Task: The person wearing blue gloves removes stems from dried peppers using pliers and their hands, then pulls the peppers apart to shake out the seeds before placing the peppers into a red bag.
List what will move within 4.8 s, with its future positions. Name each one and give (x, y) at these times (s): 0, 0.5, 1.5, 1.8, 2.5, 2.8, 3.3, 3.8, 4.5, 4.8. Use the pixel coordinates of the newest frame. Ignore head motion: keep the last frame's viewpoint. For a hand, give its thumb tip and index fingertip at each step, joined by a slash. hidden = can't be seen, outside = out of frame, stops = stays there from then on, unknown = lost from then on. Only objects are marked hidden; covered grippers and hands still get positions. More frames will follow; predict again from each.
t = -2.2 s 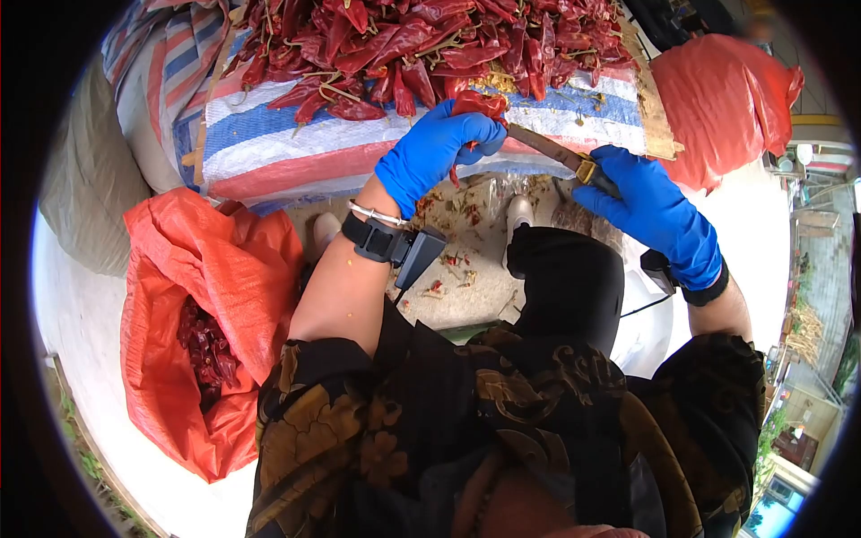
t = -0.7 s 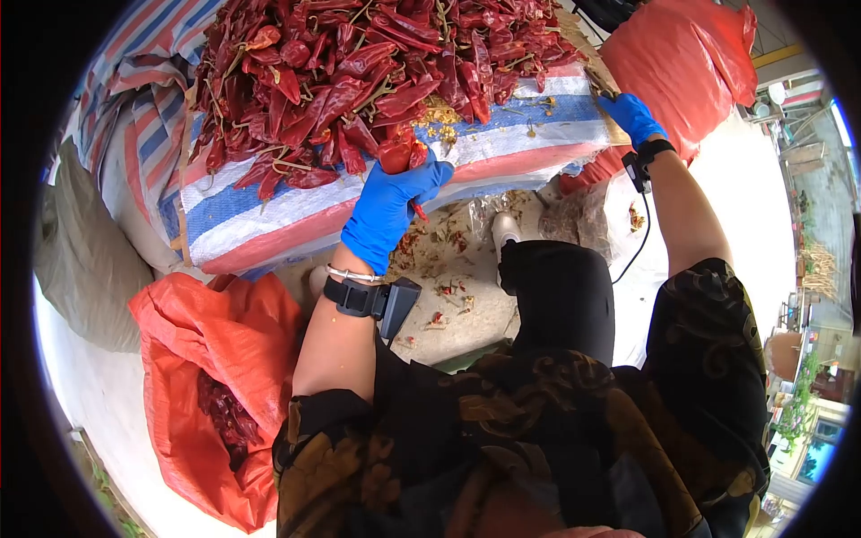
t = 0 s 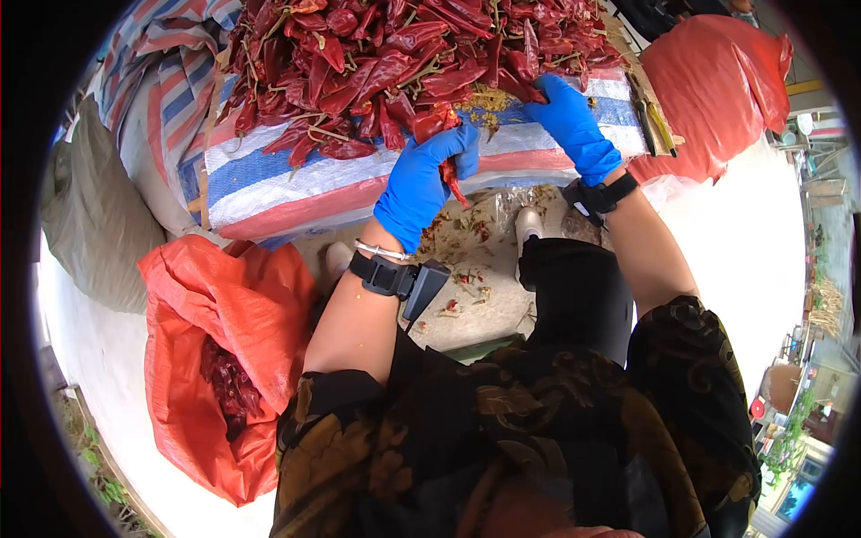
yellow-handled pliers: (651, 118) (651, 118) (651, 118) (651, 118) (640, 98) (643, 103) (667, 114) (579, 182) (533, 169) (533, 163)
handful of dried red peppers: (435, 125) (438, 121) (446, 127) (435, 120) (433, 126) (428, 122) (421, 124) (401, 125) (414, 127) (421, 128)
dried red pepper: (525, 89) (539, 83) (482, 121) (472, 116) (478, 119) hidden hidden hidden hidden hidden
left hand: (463, 128)/(460, 146) (467, 120)/(481, 123) (478, 136)/(480, 119) (464, 125)/(467, 108) (469, 127)/(467, 115) (460, 128)/(461, 111) (443, 104)/(456, 112) (429, 107)/(438, 104) (443, 115)/(454, 110) (455, 120)/(458, 118)
right hand: (524, 100)/(537, 87) (553, 95)/(547, 87) (527, 111)/(519, 99) (552, 108)/(545, 99) (639, 112)/(648, 111) (653, 111)/(655, 109) (659, 133)/(656, 143) (627, 213)/(578, 221) (561, 197)/(557, 163) (565, 199)/(562, 164)

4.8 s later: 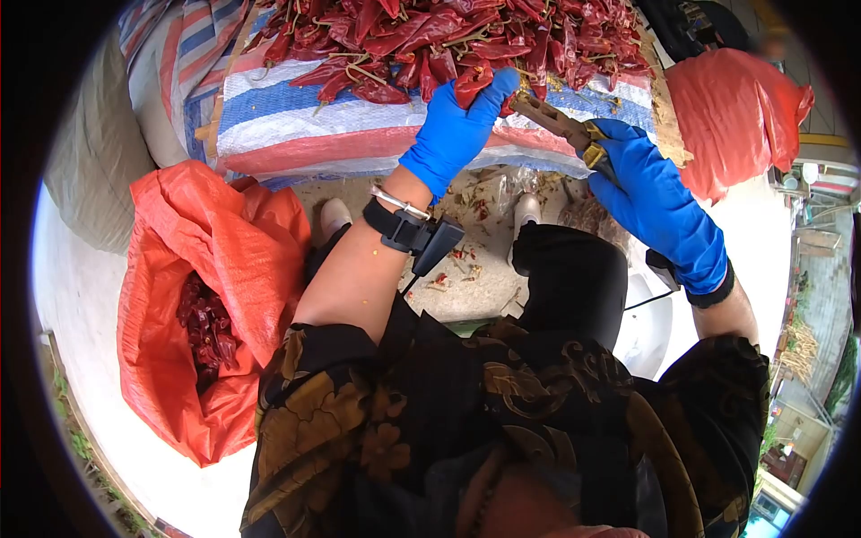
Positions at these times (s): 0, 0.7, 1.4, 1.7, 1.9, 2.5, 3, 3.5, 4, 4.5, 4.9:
yellow-handled pliers: (579, 136) (578, 145) (572, 152) (574, 149) (605, 153) (662, 128) (660, 111) (664, 128) stops
handful of dried red peppers: (472, 83) (490, 98) (480, 103) (475, 93) (451, 82) (451, 80) (465, 82) (261, 191) hidden hidden hidden
left hand: (509, 82)/(507, 83) (520, 101)/(507, 103) (511, 106)/(501, 93) (513, 89)/(502, 89) (493, 71)/(491, 82) (477, 64)/(486, 92) (490, 75)/(496, 106) (296, 140)/(297, 146) (176, 346)/(155, 335) (484, 180)/(450, 104) (531, 100)/(518, 85)
right hand: (596, 177)/(599, 145) (593, 181)/(607, 163) (594, 192)/(606, 162) (584, 180)/(602, 159) (602, 191)/(622, 188) (655, 142)/(654, 146) (656, 122)/(663, 126) (620, 147)/(624, 131) (560, 150)/(559, 123) (514, 89)/(509, 63) (547, 87)/(542, 63)

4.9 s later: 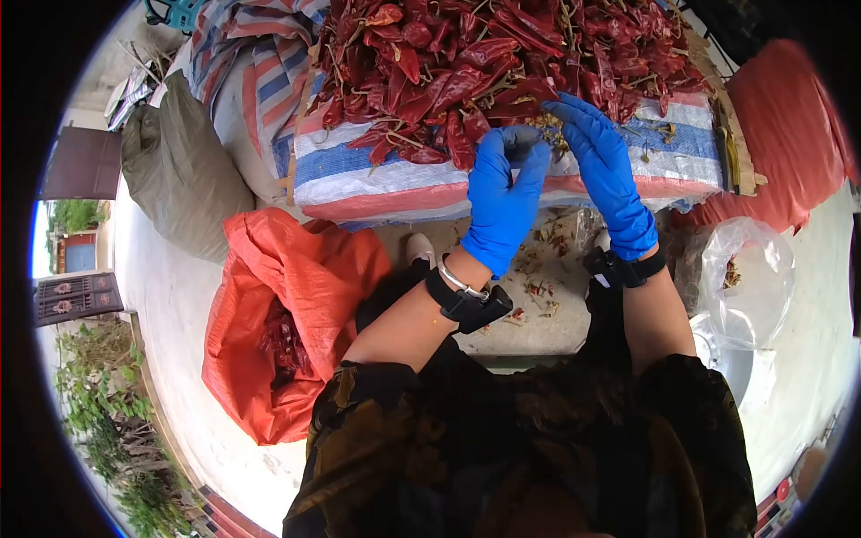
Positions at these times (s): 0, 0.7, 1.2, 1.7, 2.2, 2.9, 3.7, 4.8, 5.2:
handful of dried red peppers: hidden (542, 160) (571, 173) (548, 167) (508, 151) (508, 142) (512, 136) (544, 157) (507, 137)
dried red pepper: hidden hidden hidden hidden (581, 127) (584, 118) (552, 153) (570, 167) hidden
left hand: (542, 153)/(529, 137) (541, 172)/(535, 143) (596, 189)/(587, 172) (574, 177)/(563, 164) (538, 150)/(533, 146) (540, 140)/(549, 140) (541, 135)/(540, 127) (568, 164)/(568, 163) (531, 143)/(537, 126)
right hand: (567, 131)/(556, 107) (564, 160)/(575, 162) (595, 141)/(582, 153) (682, 115)/(670, 126) (573, 136)/(587, 123) (612, 127)/(604, 110) (580, 155)/(584, 135) (682, 115)/(677, 113) (604, 121)/(606, 84)

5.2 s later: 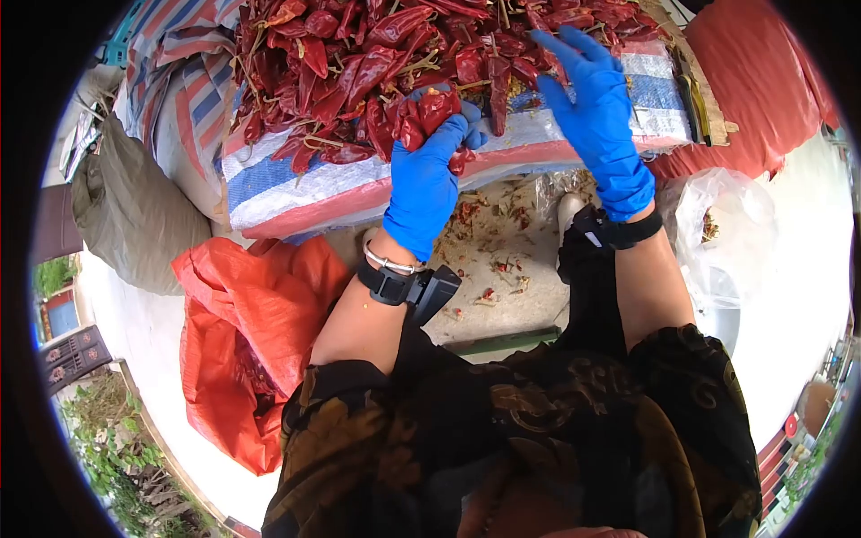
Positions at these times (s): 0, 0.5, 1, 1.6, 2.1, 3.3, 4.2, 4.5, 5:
handful of dried red peppers: (428, 118) (400, 125) (460, 141) (467, 144) (456, 124) (461, 132) (482, 149) (438, 123) (420, 122)
dried red pepper: hidden (453, 79) (479, 109) (504, 129) hidden hidden hidden hidden hidden
left hand: (457, 120)/(462, 99) (438, 110)/(416, 85) (476, 134)/(457, 114) (502, 138)/(493, 117) (507, 139)/(496, 118) (501, 137)/(479, 101) (516, 161)/(509, 127) (490, 132)/(478, 111) (463, 126)/(464, 115)
right hand: (546, 81)/(542, 38) (505, 85)/(499, 67) (499, 117)/(508, 84) (520, 95)/(509, 116) (654, 58)/(624, 49) (513, 114)/(516, 113) (567, 79)/(568, 116) (670, 66)/(620, 37) (529, 89)/(538, 68)

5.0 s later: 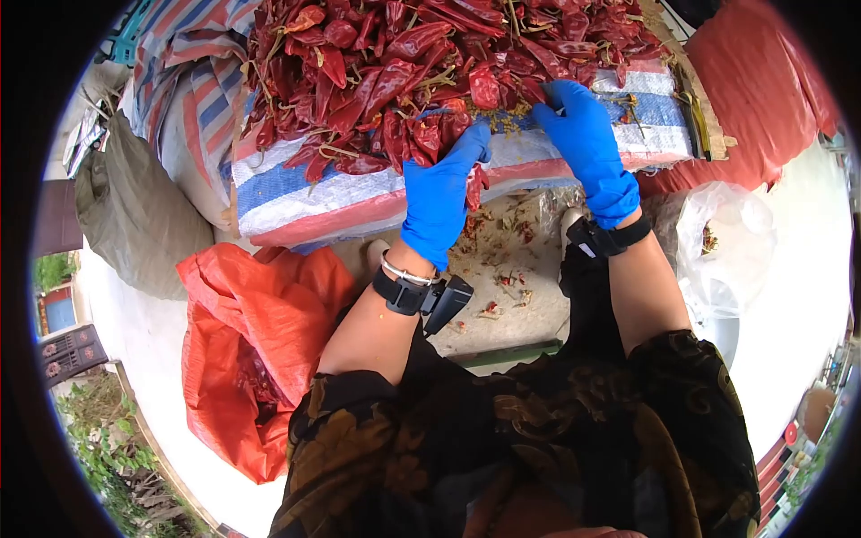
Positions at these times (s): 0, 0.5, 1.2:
handful of dried red peppers: (439, 136) (444, 136) (481, 154)
dried red pepper: (534, 91) (495, 136) (527, 148)
left hand: (481, 141)/(481, 131) (487, 139)/(468, 113) (525, 165)/(512, 131)
right hand: (540, 107)/(549, 86) (519, 132)/(521, 128) (540, 125)/(530, 149)

